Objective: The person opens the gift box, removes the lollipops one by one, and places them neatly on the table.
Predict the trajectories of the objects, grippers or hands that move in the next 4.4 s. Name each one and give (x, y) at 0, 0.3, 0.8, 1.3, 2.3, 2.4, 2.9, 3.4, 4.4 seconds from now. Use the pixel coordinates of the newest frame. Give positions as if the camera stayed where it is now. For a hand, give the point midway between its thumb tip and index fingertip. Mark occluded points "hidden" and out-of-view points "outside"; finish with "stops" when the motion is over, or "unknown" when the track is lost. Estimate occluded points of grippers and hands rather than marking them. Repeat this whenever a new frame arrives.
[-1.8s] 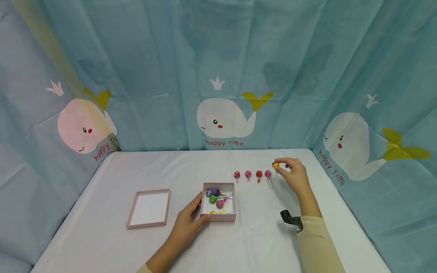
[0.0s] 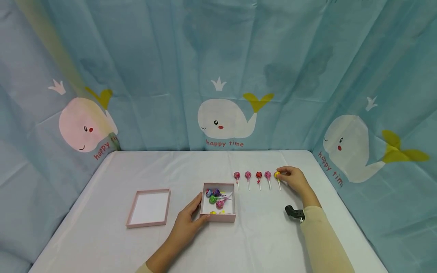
right hand: (274, 174) (274, 174) (274, 173) (273, 166) (242, 174) (238, 177) (223, 193) (215, 209) (201, 215)

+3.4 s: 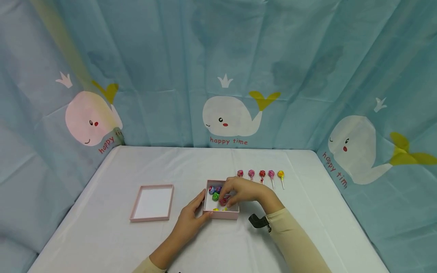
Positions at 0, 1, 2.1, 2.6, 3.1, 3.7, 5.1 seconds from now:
yellow lollipop with yellow wrapper tail: (216, 210) (214, 209) (212, 199) (216, 191) (228, 188) (242, 183) (244, 193)
right hand: (219, 206) (205, 212) (205, 202) (209, 193) (221, 190) (236, 184) (238, 194)

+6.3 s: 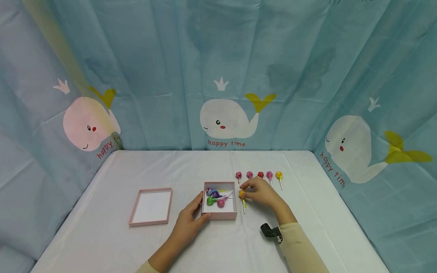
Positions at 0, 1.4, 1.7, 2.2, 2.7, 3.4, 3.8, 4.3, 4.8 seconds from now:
green lollipop: (210, 202) (210, 202) (210, 202) (210, 202) (209, 202) (210, 201) (210, 197) (214, 189) (230, 184)
right hand: (237, 193) (212, 191) (205, 196) (202, 201) (203, 205) (203, 204) (202, 200) (207, 191) (223, 186)

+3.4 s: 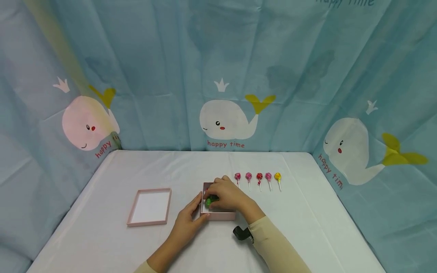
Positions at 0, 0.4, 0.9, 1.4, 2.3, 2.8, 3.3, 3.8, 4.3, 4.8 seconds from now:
green lollipop: (209, 202) (209, 197) (213, 189) (230, 184) (251, 181) (254, 184) (252, 190) stops
right hand: (202, 205) (201, 200) (206, 191) (223, 186) (245, 183) (247, 186) (246, 192) stops

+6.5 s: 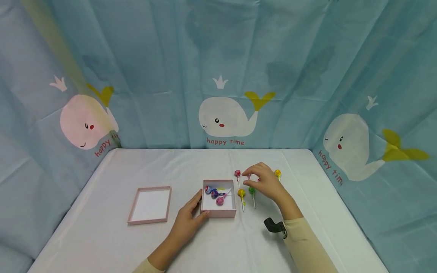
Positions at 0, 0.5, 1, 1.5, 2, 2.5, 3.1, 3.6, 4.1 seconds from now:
pink lollipop: (220, 201) (220, 201) (220, 201) (220, 201) (219, 202) (219, 202) (218, 201) (215, 195) (219, 186)
right hand: (238, 181) (220, 185) (213, 196) (211, 201) (212, 204) (213, 204) (212, 205) (210, 197) (212, 188)

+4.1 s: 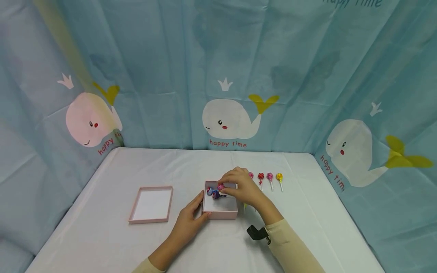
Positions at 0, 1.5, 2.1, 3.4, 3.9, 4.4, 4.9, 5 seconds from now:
pink lollipop: (221, 187) (265, 184) (266, 189) (264, 195) stops
right hand: (215, 189) (261, 185) (261, 189) (260, 196) (261, 196) (260, 196) (260, 192) (258, 191)

